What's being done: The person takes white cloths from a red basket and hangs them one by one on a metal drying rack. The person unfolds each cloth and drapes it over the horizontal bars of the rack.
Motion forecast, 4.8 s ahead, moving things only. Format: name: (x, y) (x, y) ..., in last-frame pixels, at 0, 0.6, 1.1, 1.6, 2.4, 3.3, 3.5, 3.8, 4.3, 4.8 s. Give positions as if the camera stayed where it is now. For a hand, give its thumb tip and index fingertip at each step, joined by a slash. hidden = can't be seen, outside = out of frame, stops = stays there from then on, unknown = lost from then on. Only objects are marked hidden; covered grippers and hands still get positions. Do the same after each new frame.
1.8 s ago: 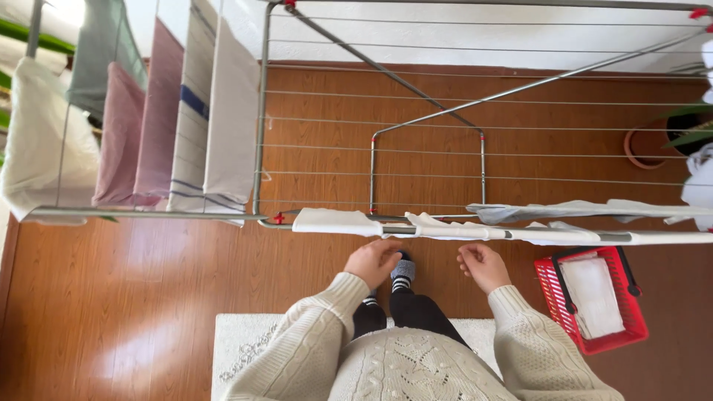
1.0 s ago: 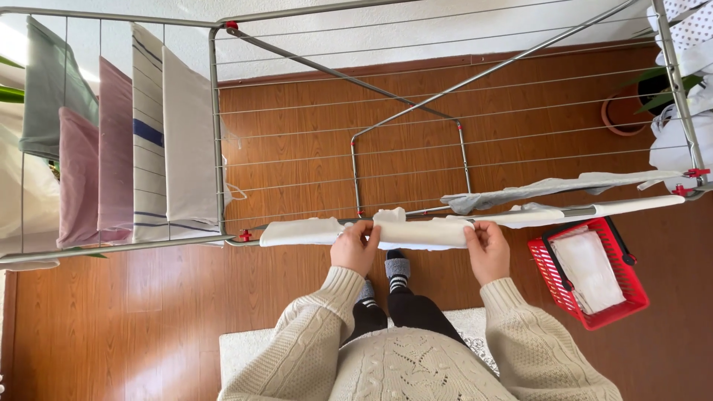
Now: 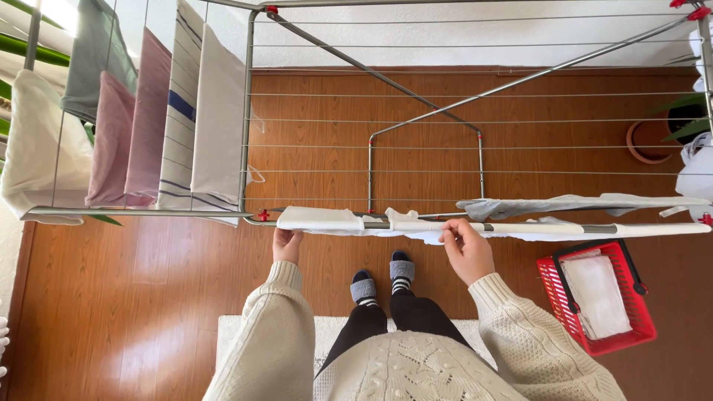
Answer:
white long underwear: (384, 229) (364, 227) (362, 233) (362, 237) (367, 245) (368, 243) (360, 219) (352, 228) (347, 241) (342, 234)
left hand: (304, 230)/(286, 216) (300, 225)/(281, 209) (320, 238)/(307, 229) (317, 242)/(306, 233) (333, 247)/(316, 255) (299, 244)/(299, 240) (293, 234)/(293, 233) (295, 233)/(293, 231) (289, 233)/(287, 232) (282, 224)/(280, 225)
right hand: (447, 234)/(443, 230) (436, 248)/(431, 246) (431, 253)/(424, 253) (430, 250)/(423, 250) (427, 245)/(420, 245) (424, 246)/(417, 246) (406, 248)/(402, 245) (373, 245)/(372, 239) (364, 235)/(364, 239) (362, 231)/(363, 232)

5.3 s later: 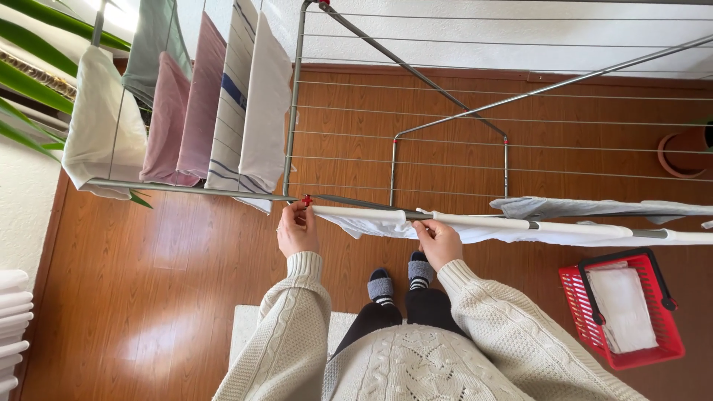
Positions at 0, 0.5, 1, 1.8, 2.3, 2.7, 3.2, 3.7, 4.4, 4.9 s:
white long underwear: (396, 225) (434, 220) (435, 223) (426, 222) (420, 224) (411, 223) (398, 206) stops
left hand: (310, 210)/(304, 207) (414, 229)/(409, 226) (429, 224)/(427, 226) (432, 227)/(426, 227) (429, 225)/(426, 216) (403, 223)/(406, 219) (404, 240)/(410, 240) (540, 291)/(549, 295) (709, 359)/(711, 369) outside
right hand: (414, 224)/(413, 228) (522, 237)/(521, 236) (528, 231)/(527, 231) (513, 231)/(514, 232) (524, 234)/(527, 234) (534, 239)/(530, 227) (576, 295)/(567, 287) (672, 373)/(658, 364) outside outside

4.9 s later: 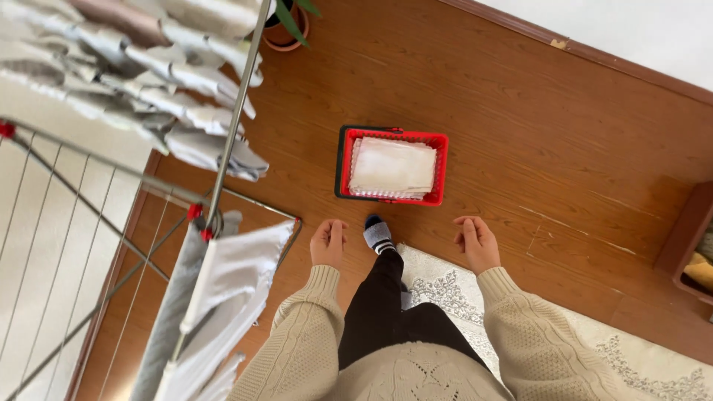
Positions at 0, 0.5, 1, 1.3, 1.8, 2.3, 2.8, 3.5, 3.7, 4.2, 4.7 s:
white leggings: (393, 167) (393, 167) (393, 167) (393, 167) (396, 170) (428, 166) (421, 191) (414, 214) (412, 214) (394, 187) (390, 234)
left hand: (337, 222)/(347, 227) (344, 186)/(352, 193) (355, 181)/(356, 184) (357, 182)/(354, 180) (364, 171)/(360, 172) (429, 177)/(429, 171) (401, 194)/(406, 196) (386, 183)/(404, 183) (371, 193)/(402, 195) (400, 192)/(404, 187) (385, 272)/(374, 245)
right hand: (469, 220)/(456, 223) (446, 180)/(435, 182) (427, 172)/(417, 176) (422, 178)/(413, 182) (424, 185)/(417, 189) (425, 169)/(427, 168) (434, 200)/(432, 194) (437, 212)/(415, 197) (446, 210)/(426, 197) (426, 220)/(410, 164) (399, 278)/(371, 251)

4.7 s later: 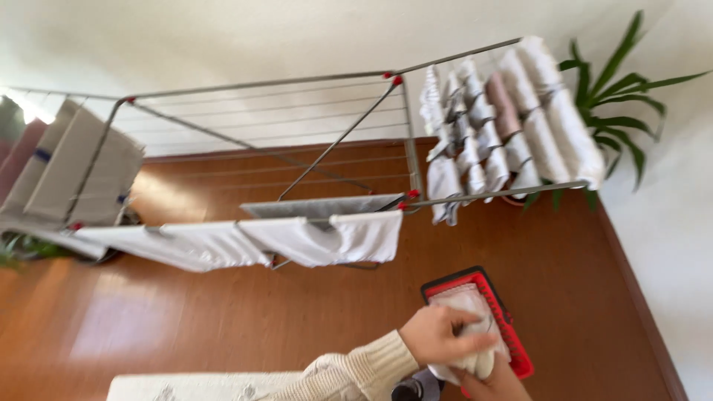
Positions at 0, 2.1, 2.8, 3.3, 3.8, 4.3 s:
white leggings: (474, 340) (230, 186) (99, 126) (166, 154) (106, 130) (39, 124)
left hand: (492, 339)/(481, 325) (148, 330)/(149, 326) (98, 198)/(99, 184) (148, 212)/(158, 212) (85, 158)/(105, 154) (66, 148)/(81, 134)
right hand: (452, 364)/(454, 329) (311, 111)/(343, 111) (126, 78)/(167, 59) (144, 136)/(166, 114) (132, 152)/(134, 124) (91, 146)/(85, 147)

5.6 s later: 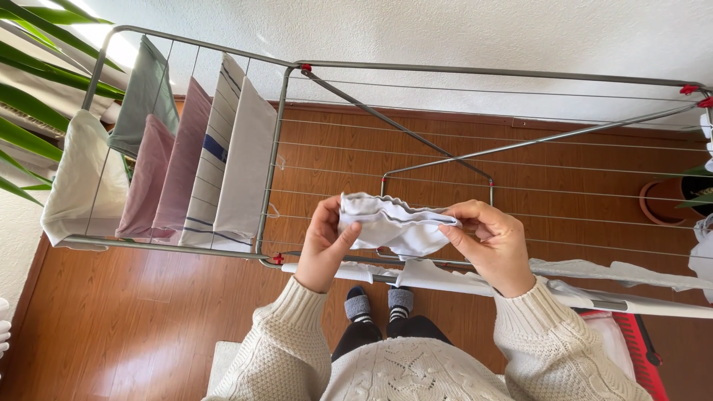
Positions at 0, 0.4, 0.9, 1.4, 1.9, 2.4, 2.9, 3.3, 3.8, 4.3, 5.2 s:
white leggings: (398, 226) (395, 232) (370, 211) (370, 207) (386, 213) (388, 203) (385, 199) (379, 210) (378, 214) (377, 221) (377, 228)
left hand: (362, 222)/(352, 201) (379, 227)/(362, 232) (406, 237)/(388, 230) (385, 228)/(380, 229) (313, 211)/(313, 205) (274, 173)/(272, 170) (301, 171)/(298, 167) (315, 219)/(316, 214) (327, 212)/(322, 211) (323, 214)/(316, 215) (396, 253)/(378, 250)
right hand: (440, 229)/(442, 218) (416, 235)/(417, 223) (402, 237)/(401, 223) (394, 234)/(395, 227) (455, 202)/(453, 186) (520, 157)/(515, 161) (480, 174)/(480, 176) (443, 233)/(439, 231) (428, 222)/(427, 220) (421, 220)/(425, 225) (462, 259)/(473, 245)

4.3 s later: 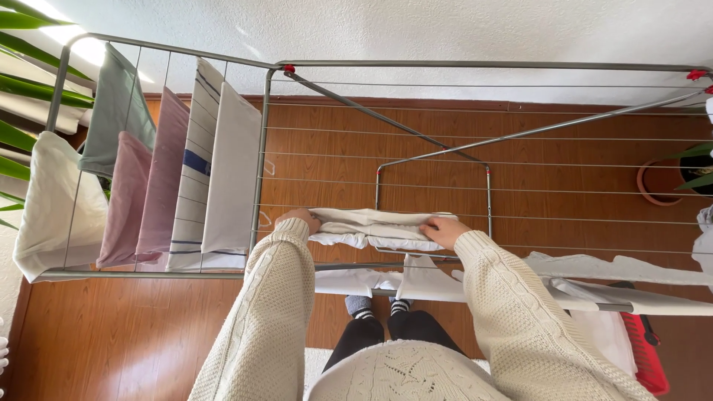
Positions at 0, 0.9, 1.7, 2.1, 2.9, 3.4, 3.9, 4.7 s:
white leggings: (373, 226) (373, 234) (377, 237) (392, 244) (396, 238) (390, 231) (363, 235) (352, 243)
left hand: (317, 222)/(310, 222) (394, 260)/(376, 256) (392, 256)/(381, 254) (389, 255)/(386, 256) (392, 238)/(387, 249) (380, 223)/(378, 212) (295, 246)/(280, 239) (297, 246)/(289, 252)
right hand: (419, 226)/(422, 228) (462, 262)/(473, 246) (451, 251)/(457, 254) (466, 254)/(457, 248) (453, 247)/(449, 236) (459, 227)/(464, 219) (388, 261)/(384, 252) (362, 258)/(366, 256)

